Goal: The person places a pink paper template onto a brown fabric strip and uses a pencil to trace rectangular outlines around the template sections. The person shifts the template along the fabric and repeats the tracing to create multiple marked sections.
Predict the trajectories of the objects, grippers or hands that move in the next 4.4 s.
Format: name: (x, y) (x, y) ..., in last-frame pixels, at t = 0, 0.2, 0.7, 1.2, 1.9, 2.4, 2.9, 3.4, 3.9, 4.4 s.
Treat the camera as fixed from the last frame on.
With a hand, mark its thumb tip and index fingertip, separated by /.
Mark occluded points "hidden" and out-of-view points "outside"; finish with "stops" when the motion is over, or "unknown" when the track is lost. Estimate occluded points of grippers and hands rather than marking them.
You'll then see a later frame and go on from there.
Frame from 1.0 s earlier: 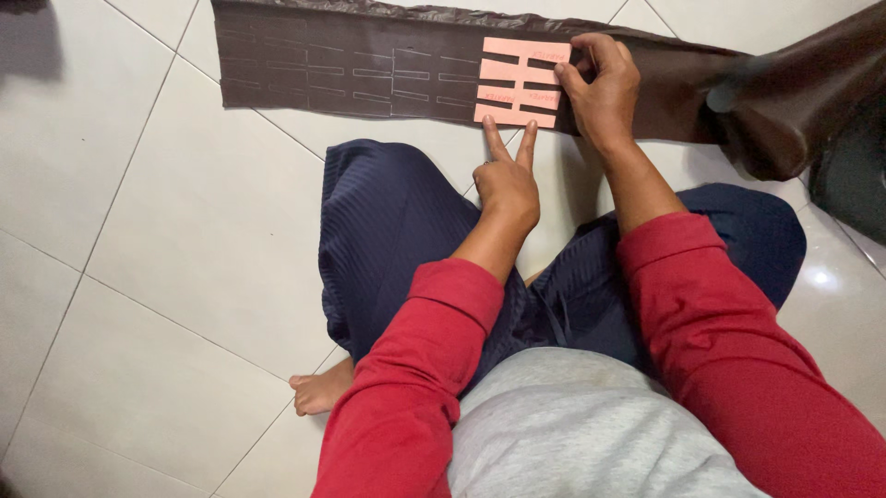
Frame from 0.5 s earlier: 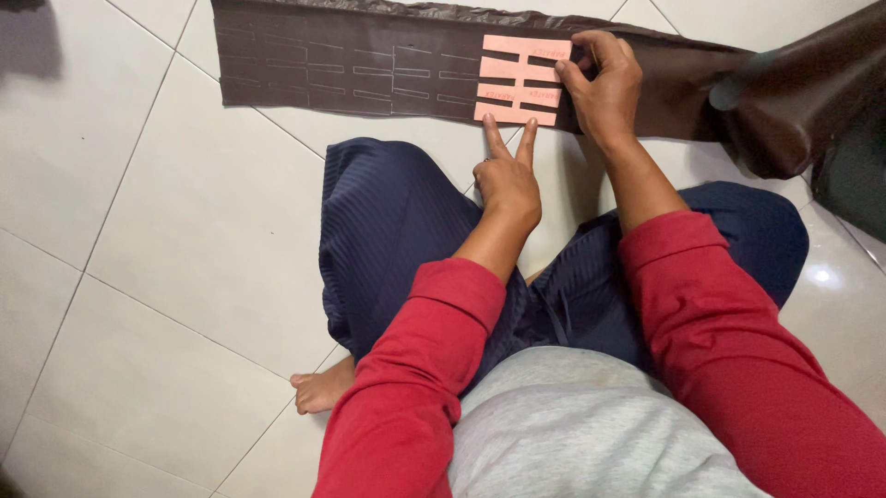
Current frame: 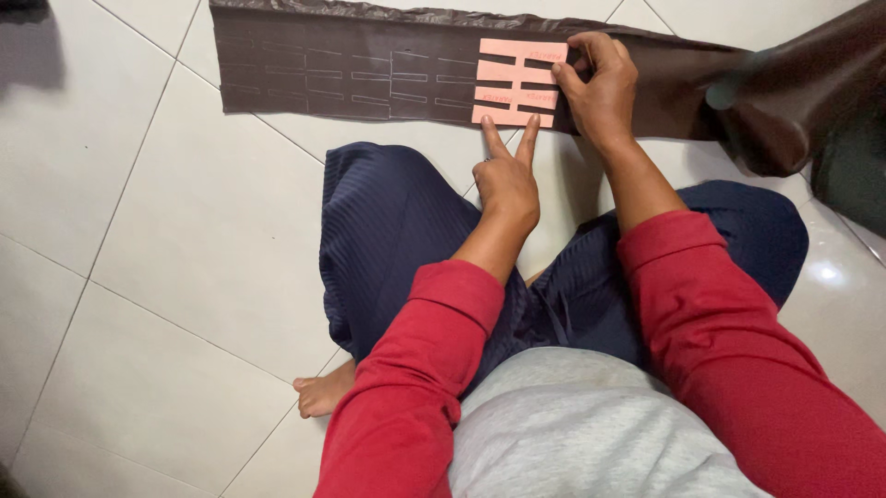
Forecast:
thin pencil: hidden hidden hidden (535, 73) (494, 103) (522, 99) (512, 97) (486, 97) (493, 81) (520, 87)
left hand: (507, 186)/(526, 110) (503, 187)/(524, 109) (507, 169)/(513, 96) (513, 178)/(533, 113) (522, 180)/(516, 152) (523, 171)/(533, 116) (524, 173)/(525, 123) (522, 180)/(516, 143) (522, 175)/(517, 132) (521, 167)/(529, 113)
right hand: (558, 67)/(572, 42) (557, 69)/(572, 45) (556, 70)/(571, 46) (562, 53)/(549, 61) (509, 96)/(506, 93) (528, 91)/(530, 93) (524, 87)/(524, 87) (501, 91)/(499, 89) (507, 79)/(507, 79) (531, 75)/(534, 73)

